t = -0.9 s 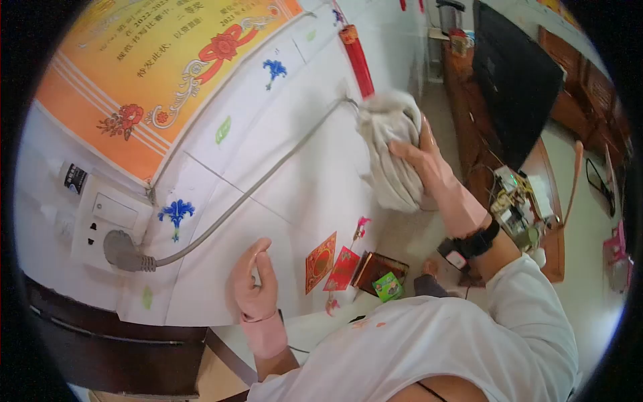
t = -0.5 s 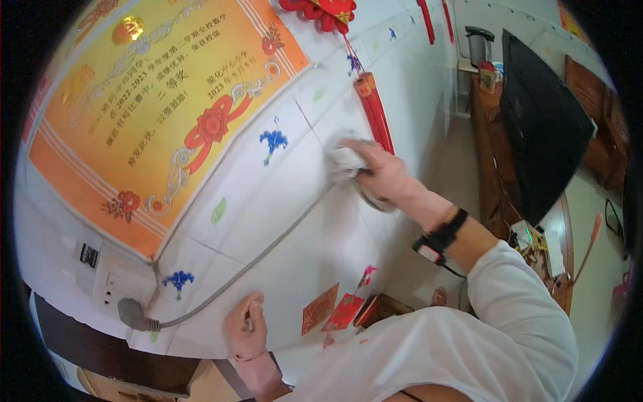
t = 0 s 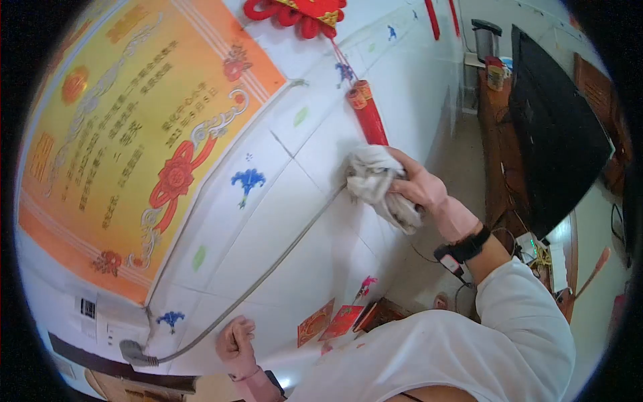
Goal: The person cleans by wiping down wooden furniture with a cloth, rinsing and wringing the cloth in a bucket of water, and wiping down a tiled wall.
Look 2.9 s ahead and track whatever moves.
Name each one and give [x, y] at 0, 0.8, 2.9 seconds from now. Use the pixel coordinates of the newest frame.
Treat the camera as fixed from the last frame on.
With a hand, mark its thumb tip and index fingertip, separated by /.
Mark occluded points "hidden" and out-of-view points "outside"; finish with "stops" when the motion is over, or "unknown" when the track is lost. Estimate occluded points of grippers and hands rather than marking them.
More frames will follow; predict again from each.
grey-white cleaning cloth: [380, 183] [416, 99] hidden
left hand: [237, 324]/[241, 320] [280, 277]/[283, 286] unknown
right hand: [387, 179]/[382, 147] [412, 100]/[422, 92] unknown

